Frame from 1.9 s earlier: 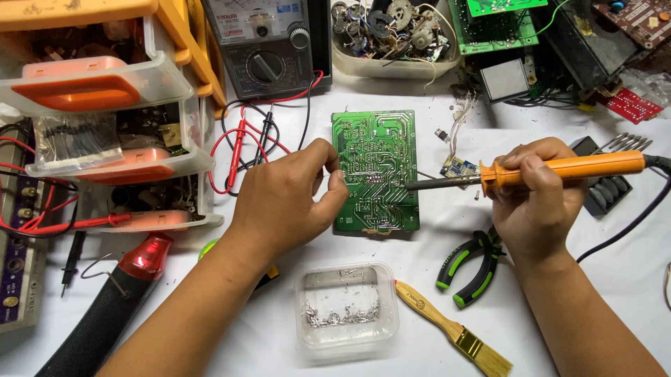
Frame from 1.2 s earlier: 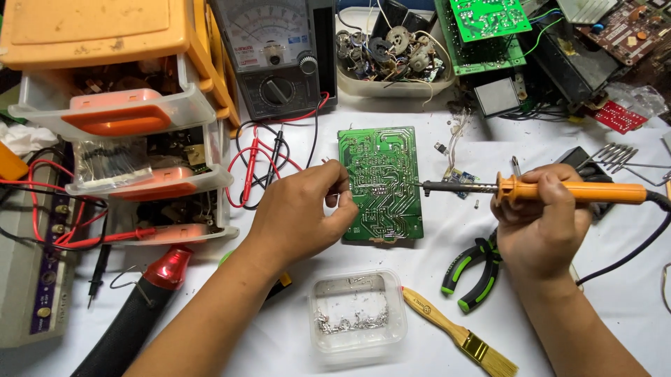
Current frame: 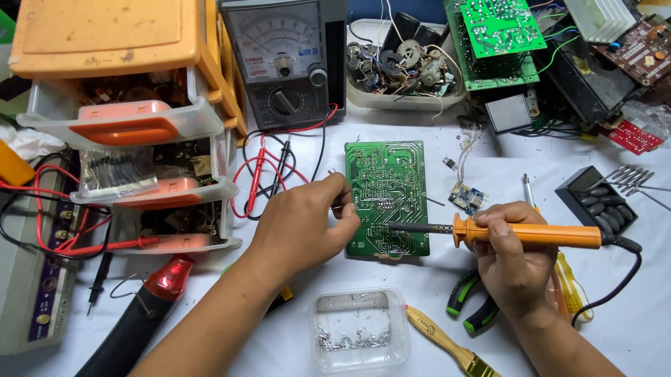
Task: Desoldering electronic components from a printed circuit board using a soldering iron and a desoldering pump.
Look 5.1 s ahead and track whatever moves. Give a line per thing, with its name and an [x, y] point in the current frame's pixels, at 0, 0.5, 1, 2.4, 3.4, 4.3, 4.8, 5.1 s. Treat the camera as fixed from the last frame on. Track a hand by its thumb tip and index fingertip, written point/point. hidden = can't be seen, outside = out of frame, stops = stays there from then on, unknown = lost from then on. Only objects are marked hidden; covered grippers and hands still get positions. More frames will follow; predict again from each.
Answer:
orange soldering iron: [503, 232] [499, 232] [496, 233] [507, 236] [507, 232] [501, 237] [496, 243] [493, 244]
black and yellow desoldering pump: [280, 299] [280, 299] [280, 299] [239, 320] [143, 352] [258, 282] [267, 176] [288, 167]
left hand: [347, 212]/[341, 208] [348, 210]/[341, 206] [348, 211]/[340, 207] [248, 346]/[247, 314] outside/[122, 375] [272, 300]/[272, 271] [265, 177]/[270, 149] [302, 177]/[296, 150]

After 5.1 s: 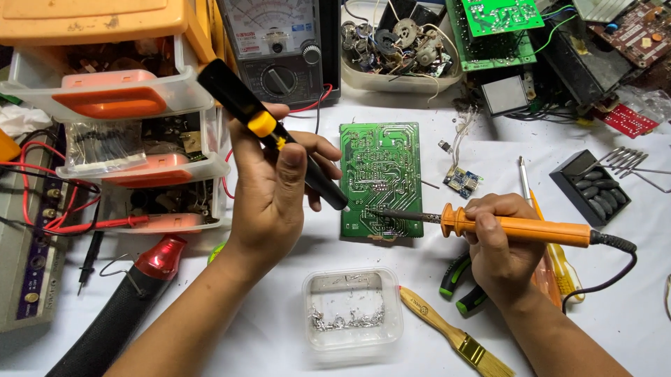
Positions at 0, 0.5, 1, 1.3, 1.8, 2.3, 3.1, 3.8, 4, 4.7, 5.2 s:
orange soldering iron: [486, 225] [486, 226] [485, 232] [485, 232] [485, 232] [485, 233] [492, 230] [514, 217] [513, 217] [510, 220] [496, 219]
black and yellow desoldering pump: [279, 140] [287, 139] [287, 140] [290, 143] [306, 156] [318, 164] [312, 163] [270, 218] [334, 296] [275, 244] [294, 136]
left hand: [292, 148]/[286, 124] [295, 148]/[294, 121] [298, 149]/[297, 122] [302, 152]/[300, 129] [323, 164]/[316, 146] [336, 175]/[330, 159] [331, 171]/[326, 160] [175, 186]/[287, 261] [332, 300]/[350, 331] [281, 260]/[289, 223] [307, 128]/[300, 117]
right hand: [487, 216]/[477, 216] [484, 216]/[477, 216] [486, 225]/[477, 225] [484, 225]/[476, 224] [484, 224]/[475, 223] [484, 224]/[476, 223] [492, 221]/[482, 221] [513, 208]/[500, 211] [513, 209]/[501, 210] [511, 210]/[498, 213] [495, 209]/[486, 211]

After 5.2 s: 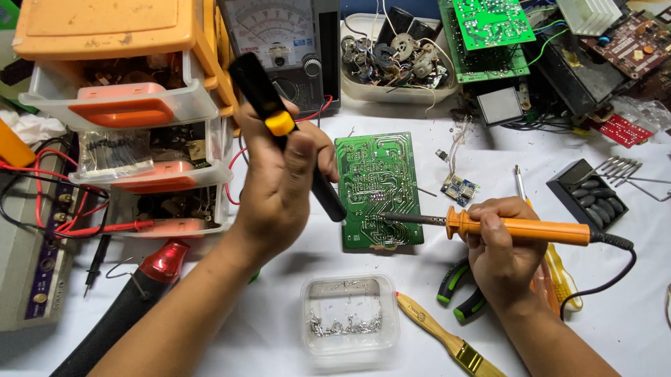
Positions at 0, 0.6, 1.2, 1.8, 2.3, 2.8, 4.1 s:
orange soldering iron: [490, 226] [483, 226] [482, 227] [483, 229] [483, 228] [513, 221] [505, 224]
black and yellow desoldering pump: [291, 145] [298, 142] [308, 149] [328, 164] [334, 169] [282, 135] [281, 327]
green printed circuit board: [379, 191] [379, 191] [379, 191] [379, 191] [379, 191] [378, 190] [394, 202]
left hand: [303, 137]/[297, 127] [307, 145]/[303, 120] [327, 157]/[321, 127] [345, 176]/[345, 153] [352, 183]/[350, 159] [300, 143]/[300, 110] [271, 345]/[295, 350]
right hand: [489, 216]/[480, 218] [483, 219]/[475, 221] [482, 220]/[474, 220] [482, 222]/[473, 222] [481, 220]/[474, 221] [513, 213]/[502, 216] [509, 215]/[494, 218]

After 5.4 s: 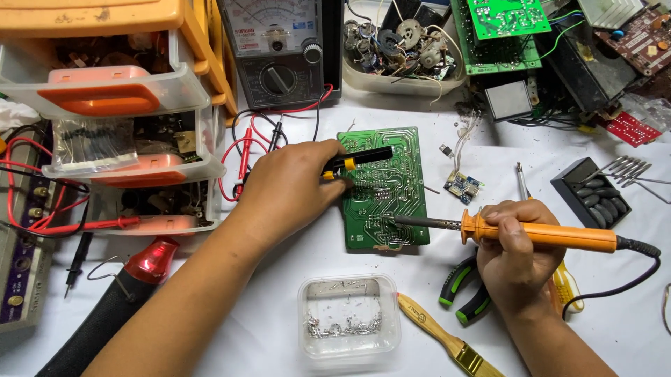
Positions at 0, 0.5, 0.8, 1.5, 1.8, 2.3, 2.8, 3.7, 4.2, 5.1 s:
orange soldering iron: [507, 230] [498, 231] [498, 232] [497, 232] [497, 231] [499, 234] [499, 235] [510, 233] [521, 225] [517, 224]
black and yellow desoldering pump: [320, 168] [321, 160] [321, 148] [321, 155] [322, 156] [322, 157] [323, 157] [322, 155] [318, 170] [307, 145]
left hand: [343, 183]/[340, 164] [332, 173]/[344, 154] [324, 164]/[336, 141] [329, 160]/[341, 146] [335, 161]/[341, 148] [331, 163]/[341, 149] [332, 164]/[342, 149] [328, 164]/[340, 147] [340, 179]/[347, 149] [334, 160]/[323, 124]
right hand: [505, 224]/[495, 223] [497, 223]/[487, 223] [494, 225]/[486, 225] [495, 222]/[486, 224] [495, 223]/[487, 223] [496, 225]/[490, 226] [496, 227]/[488, 228] [507, 224]/[499, 226] [520, 218]/[508, 220] [516, 215]/[504, 217]

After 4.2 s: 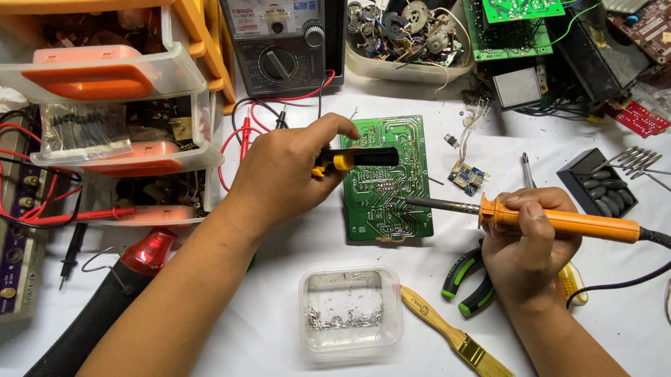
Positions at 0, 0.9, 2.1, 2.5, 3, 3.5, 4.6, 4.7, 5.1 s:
orange soldering iron: [528, 218] [524, 217] [510, 216] stops
black and yellow desoldering pump: [320, 160] [310, 133] [339, 127] [339, 130] [337, 134] [336, 134] [339, 134] [339, 134] [345, 138]
left hand: [342, 169]/[350, 139] [338, 149]/[327, 110] [356, 141]/[356, 130] [360, 144]/[353, 132] [358, 143]/[357, 136] [356, 145]/[357, 137] [360, 141]/[360, 138] [361, 142]/[361, 138] [364, 150]/[363, 140]
right hand: [527, 210]/[514, 212] [523, 208]/[510, 210] [513, 207]/[500, 209] stops

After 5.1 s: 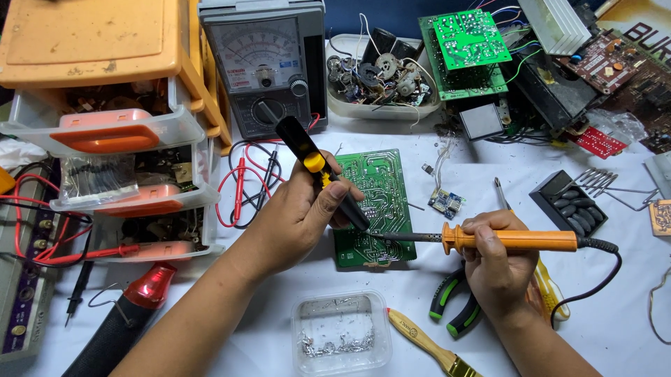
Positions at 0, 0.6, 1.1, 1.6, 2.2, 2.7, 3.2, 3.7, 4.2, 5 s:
orange soldering iron: [480, 239] [487, 240] [503, 232] [503, 235] [512, 231] [514, 232] [512, 231] [512, 229] stops
black and yellow desoldering pump: [325, 176] [317, 174] [278, 174] [331, 319] [274, 221] [318, 216] [312, 199] [291, 175] [302, 191] [280, 158]
left hand: [341, 185]/[342, 176] [335, 182]/[338, 176] [145, 155]/[290, 192] [326, 342]/[354, 348] [295, 224]/[291, 206] [338, 219]/[323, 207] [336, 197]/[321, 197] [315, 163]/[310, 166] [328, 179]/[321, 180] [295, 157]/[292, 146]
right hand: [480, 229]/[470, 233] [487, 231]/[476, 233] [506, 223]/[493, 228] [506, 225]/[492, 228] [515, 221]/[505, 225] [516, 221]/[505, 226] [515, 221]/[503, 226] stops

